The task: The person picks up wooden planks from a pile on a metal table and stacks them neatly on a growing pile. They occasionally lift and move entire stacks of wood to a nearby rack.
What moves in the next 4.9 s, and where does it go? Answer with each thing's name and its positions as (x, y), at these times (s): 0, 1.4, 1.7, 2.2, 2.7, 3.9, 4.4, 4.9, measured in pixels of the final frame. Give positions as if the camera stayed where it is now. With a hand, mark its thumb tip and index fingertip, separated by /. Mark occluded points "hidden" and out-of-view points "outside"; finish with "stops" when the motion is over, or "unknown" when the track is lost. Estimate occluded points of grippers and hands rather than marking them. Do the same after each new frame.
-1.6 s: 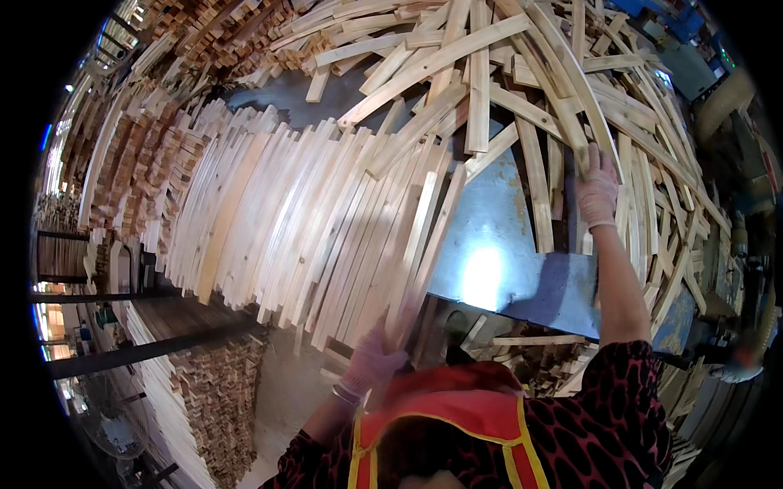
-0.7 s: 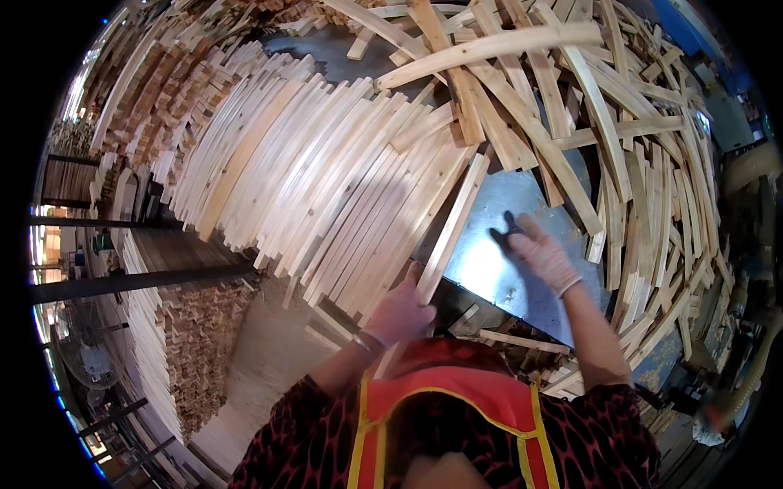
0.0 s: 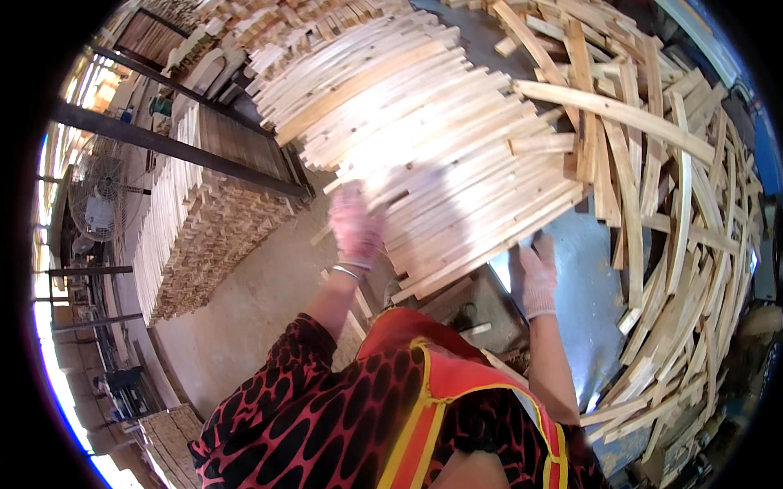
bundle of wooden planks: (465, 210) (429, 241) (414, 207) outside outside outside outside outside
left hand: (380, 205)/(357, 185) (367, 271)/(368, 225) (350, 262)/(342, 204) (221, 32)/(223, 12) outside/(209, 5) (205, 2)/(205, 9) (181, 16)/(185, 9) (311, 107)/(323, 77)
right hand: (517, 247)/(537, 230) (469, 296)/(497, 277) (463, 272)/(486, 257) outside outside outside outside (451, 170)/(473, 154)

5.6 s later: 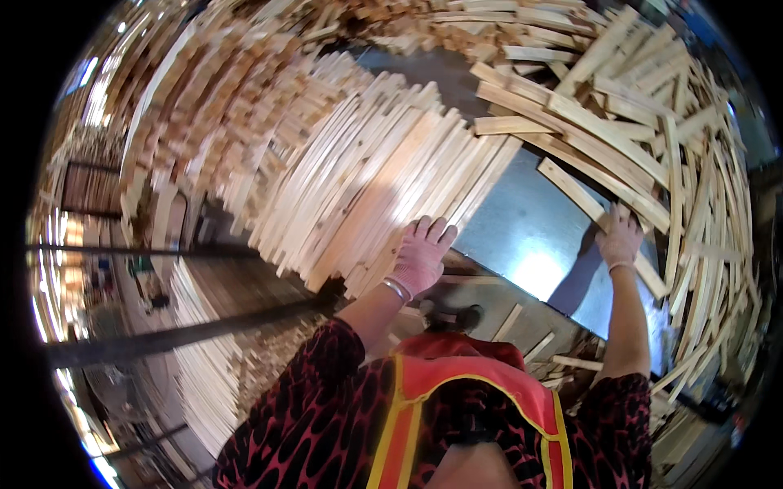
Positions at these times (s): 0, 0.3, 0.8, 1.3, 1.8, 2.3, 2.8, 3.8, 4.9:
wooden plank: (599, 220) (549, 243) (476, 213) (471, 200) hidden hidden hidden hidden hidden
wooden plank: hidden hidden hidden (629, 160) (564, 241) (485, 206) hidden hidden hidden
wooden plank: hidden hidden hidden hidden hidden (589, 186) (587, 155) (502, 205) hidden
wooden plank: hidden hidden hidden hidden hidden hidden hidden (643, 196) (532, 230)
left hand: (441, 263)/(452, 228) (450, 265)/(454, 228) (460, 260)/(466, 227) (448, 256)/(455, 230) (465, 253)/(467, 224) (468, 247)/(478, 223) (468, 250)/(479, 223) (471, 246)/(485, 221) (464, 272)/(479, 242)
right hand: (605, 231)/(613, 208) (545, 249)/(552, 239) (523, 210)/(533, 188) (615, 185)/(618, 166) (554, 272)/(553, 268) (559, 196)/(562, 168) (602, 167)/(604, 164) (645, 234)/(665, 217) (523, 245)/(534, 235)

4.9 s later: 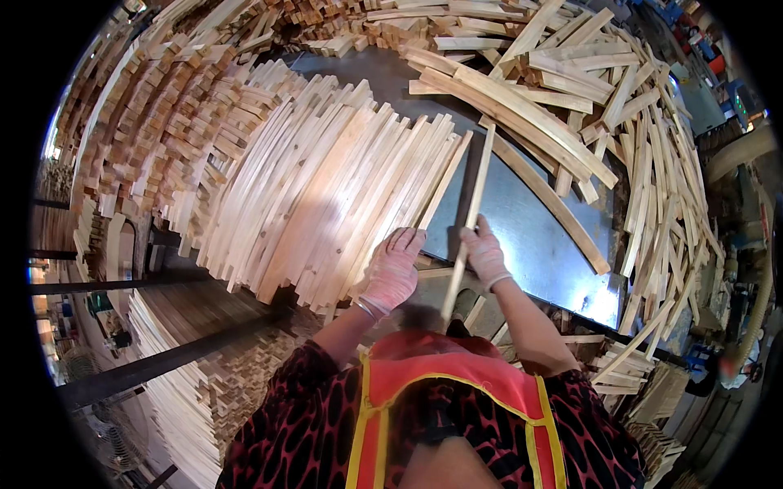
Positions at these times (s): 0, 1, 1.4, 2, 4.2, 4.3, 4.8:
wooden plank: (551, 198) (469, 226) (393, 224) hidden hidden hidden hidden
wooden plank: hidden hidden hidden hidden (570, 217) (548, 221) (459, 244)
left hand: (409, 265)/(419, 233) (366, 262)/(337, 236) (385, 313)/(385, 291) (481, 316)/(477, 277) (441, 247)/(439, 215) (450, 254)/(444, 219) (454, 268)/(446, 246)
right hand: (465, 230)/(475, 219) (458, 224)/(474, 206) (404, 288)/(406, 267) (583, 105)/(586, 98) (583, 279)/(597, 249) (553, 296)/(569, 265) (540, 200)/(540, 177)

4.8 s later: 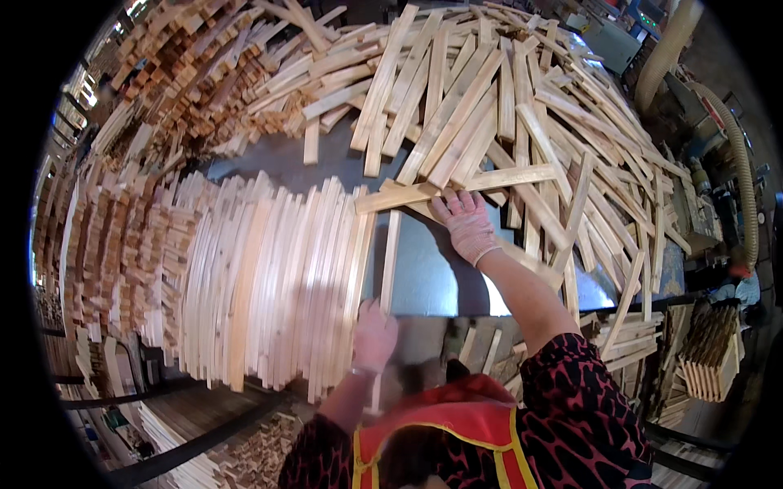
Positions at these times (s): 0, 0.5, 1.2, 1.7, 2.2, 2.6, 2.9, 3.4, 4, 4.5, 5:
wooden plank: (387, 293) (368, 272) hidden hidden hidden hidden hidden hidden hidden hidden hidden
wooden plank: (459, 186) (510, 221) (369, 274) hidden hidden hidden hidden hidden hidden hidden hidden
wooden plank: hidden hidden (490, 138) (534, 230) (388, 274) (389, 263) hidden hidden hidden hidden hidden
wooden plank: hidden (426, 112) (426, 112) (426, 112) (426, 112) (428, 98) (464, 136) (392, 267) hidden hidden hidden
wooden plank: hidden hidden hidden hidden hidden hidden hidden (626, 315) (623, 279) (637, 302) hidden
wooden plank: hidden hidden hidden hidden hidden hidden hidden hidden (521, 280) (507, 247) (414, 264)
pair of wooden planks: hidden hidden hidden hidden (527, 158) (527, 158) (527, 158) (527, 158) (527, 158) (527, 158) (510, 149)
left hand: (389, 317)/(376, 299) (372, 287)/(353, 263) (376, 301)/(361, 267) (374, 299)/(363, 266) (395, 302)/(373, 266) (393, 302)/(375, 267) (391, 299)/(371, 261) (391, 291)/(384, 255) (401, 291)/(390, 256) (544, 294)/(542, 255) (444, 295)/(432, 285)
right hand: (450, 221)/(442, 199) (491, 209)/(497, 203) (482, 152)/(493, 124) (518, 283)/(525, 260) (403, 304)/(408, 299) (405, 151)/(416, 151) (444, 207)/(448, 189) (552, 253)/(573, 243) (604, 325)/(626, 314) (621, 317)/(625, 307) (557, 176)/(555, 150)

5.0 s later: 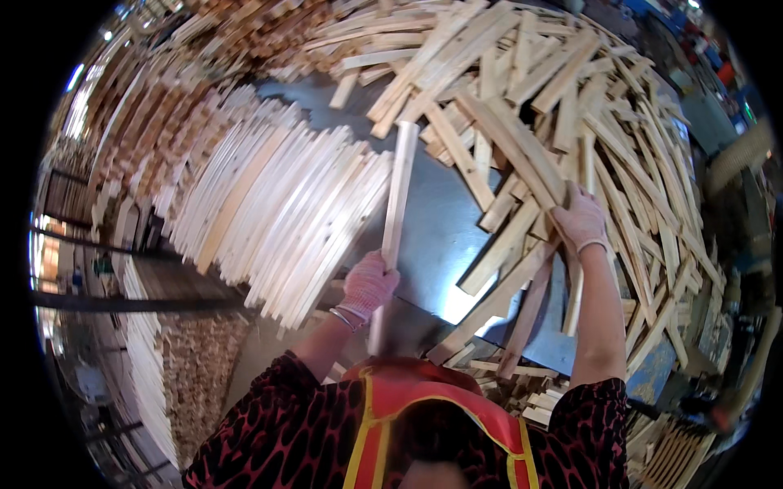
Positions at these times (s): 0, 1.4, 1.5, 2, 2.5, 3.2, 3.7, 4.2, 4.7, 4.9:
wooden plank: hidden (505, 153) (510, 161) (402, 215) (387, 245) hidden hidden hidden hidden hidden
wooden plank: hidden hidden hidden (488, 116) (491, 256) (402, 233) hidden hidden hidden hidden
wooden plank: hidden hidden hidden hidden hidden (453, 88) (475, 138) (482, 130) hidden hidden
wooden plank: hidden hidden hidden hidden hidden hidden hidden hidden (563, 151) (533, 232)
left hand: (395, 271)/(390, 257) (366, 281)/(358, 258) (375, 277)/(365, 255) (378, 284)/(372, 253) (375, 283)/(373, 251) (376, 282)/(387, 254) (381, 281)/(383, 254) (391, 283)/(389, 249) stops
right hand: (566, 207)/(577, 179) (489, 191)/(501, 181) (506, 198)/(518, 183) (488, 172)/(492, 147) (456, 330)/(470, 311) (420, 117)/(445, 124) (478, 177)/(484, 179) (447, 210)/(470, 200) (540, 198)/(563, 176) (498, 283)/(520, 260)

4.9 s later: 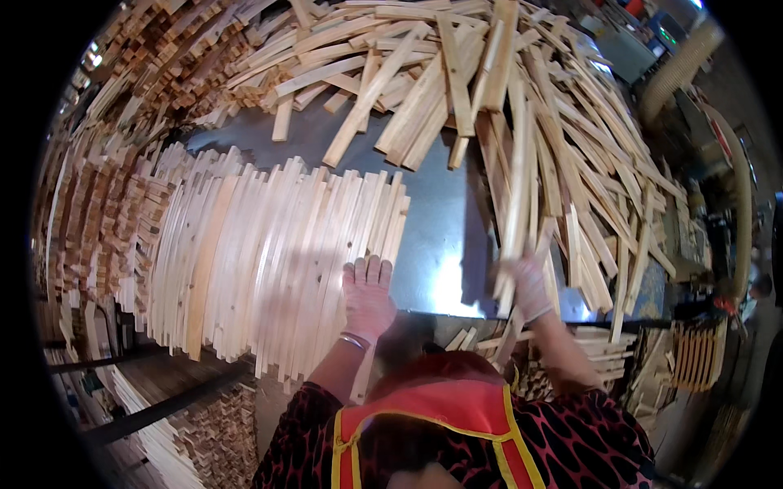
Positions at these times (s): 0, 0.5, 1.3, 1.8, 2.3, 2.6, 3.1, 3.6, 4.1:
wooden plank: (516, 208) (399, 272) hidden hidden hidden hidden hidden hidden hidden
bundle of wooden planks: hidden (375, 275) (388, 284) (411, 271) (419, 265) (432, 168) (421, 269) (398, 267) (386, 278)
brownish wooden plank: hidden hidden hidden hidden hidden hidden hidden (468, 287) (478, 272)
left hand: (393, 294)/(382, 265) (403, 302)/(395, 267) (367, 312)/(342, 286) (374, 380)/(381, 378) (397, 267)/(369, 257) (389, 206)/(343, 166) (353, 287)/(344, 249) (362, 296)/(353, 269) (413, 328)/(405, 292)
right hand: (501, 264)/(511, 237) (479, 249)/(492, 248) (407, 313)/(415, 284) (428, 254)/(446, 238) (433, 256)/(445, 245) (459, 178)/(467, 146) (440, 278)/(449, 246) (423, 259)/(432, 247) (459, 181)/(464, 184)

